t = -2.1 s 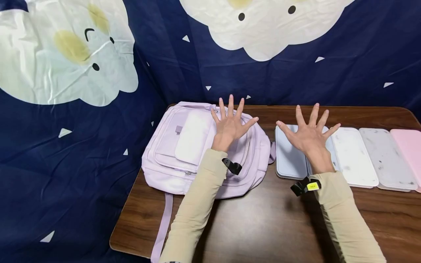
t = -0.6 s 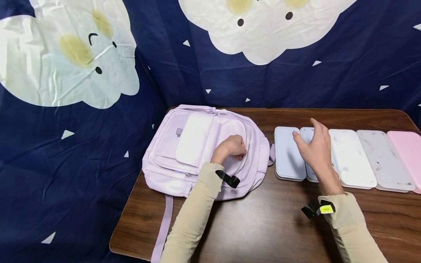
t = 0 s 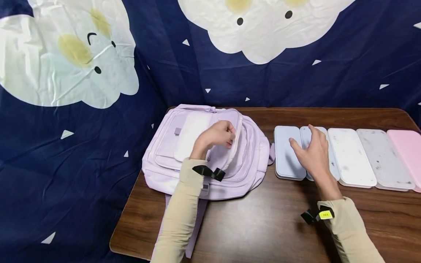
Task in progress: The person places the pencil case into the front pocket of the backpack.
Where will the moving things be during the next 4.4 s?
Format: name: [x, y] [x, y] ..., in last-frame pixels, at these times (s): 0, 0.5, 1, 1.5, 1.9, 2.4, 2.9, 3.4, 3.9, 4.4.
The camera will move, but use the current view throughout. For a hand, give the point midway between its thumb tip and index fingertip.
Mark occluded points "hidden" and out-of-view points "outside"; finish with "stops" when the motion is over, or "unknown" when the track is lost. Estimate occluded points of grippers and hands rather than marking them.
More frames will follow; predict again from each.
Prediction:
light blue pencil case: [289, 152] [289, 152] [289, 152] [288, 152] [287, 151] [289, 147] [292, 141] [290, 133] [274, 130] [250, 137]
left hand: [228, 136] [201, 118] [195, 112] stops
right hand: [298, 131] [291, 146] [283, 156] [279, 164] [278, 164] [287, 161] [295, 152] [296, 144] [281, 138] [260, 142]

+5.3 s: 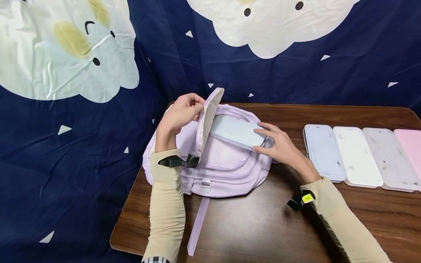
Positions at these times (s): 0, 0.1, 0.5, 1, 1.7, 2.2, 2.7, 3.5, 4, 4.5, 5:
light blue pencil case: [238, 132] [236, 132] [230, 131] [223, 129] [216, 128] stops
left hand: [198, 106] [198, 107] [199, 107] [199, 107] [200, 108] [197, 107] [195, 106] [198, 107] [194, 106] [192, 107] [189, 107]
right hand: [249, 140] [246, 140] [237, 138] [230, 135] [218, 132] [228, 130] [228, 131] [221, 129] [224, 126] [232, 122] [248, 119]

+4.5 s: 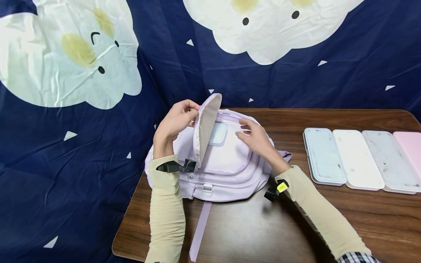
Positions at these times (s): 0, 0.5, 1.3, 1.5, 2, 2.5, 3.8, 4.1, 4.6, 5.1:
right hand: [233, 127] [248, 123] [284, 124] [290, 126] [302, 131] [311, 138] [327, 161] [327, 163] [318, 175] [318, 172]

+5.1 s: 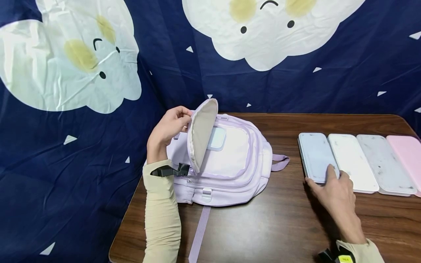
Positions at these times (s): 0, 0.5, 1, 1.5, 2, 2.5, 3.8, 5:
scuffed light blue pencil case: [318, 157] [322, 154] [327, 149] [328, 141] [324, 136] [306, 138] [266, 159] [232, 166]
right hand: [315, 175] [325, 168] [330, 162] [333, 154] [331, 150] [318, 153] [278, 167] [242, 170]

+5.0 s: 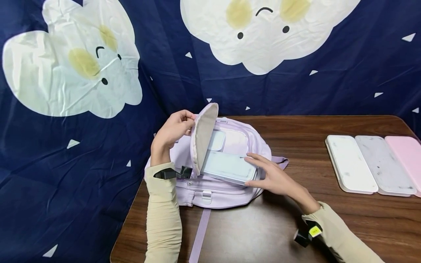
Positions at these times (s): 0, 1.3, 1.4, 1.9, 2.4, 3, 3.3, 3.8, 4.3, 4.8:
scuffed light blue pencil case: [229, 167] [213, 162] stops
right hand: [240, 172] [215, 165] [215, 165] [223, 169] [224, 173] [220, 163] [227, 155] [253, 146] [281, 145] [305, 143]

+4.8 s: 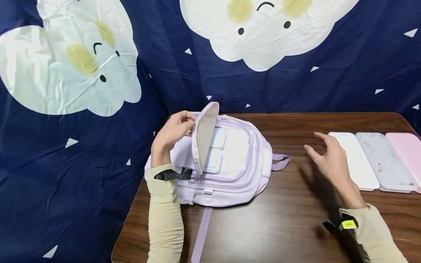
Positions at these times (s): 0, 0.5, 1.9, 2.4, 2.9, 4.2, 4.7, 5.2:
white pencil case: [354, 160] [354, 160] [354, 160] [350, 160] [349, 160] [343, 151] [341, 145] [337, 139]
right hand: [307, 140] [328, 147] [353, 173] [351, 177] [348, 181] [353, 165] [353, 158] [350, 152]

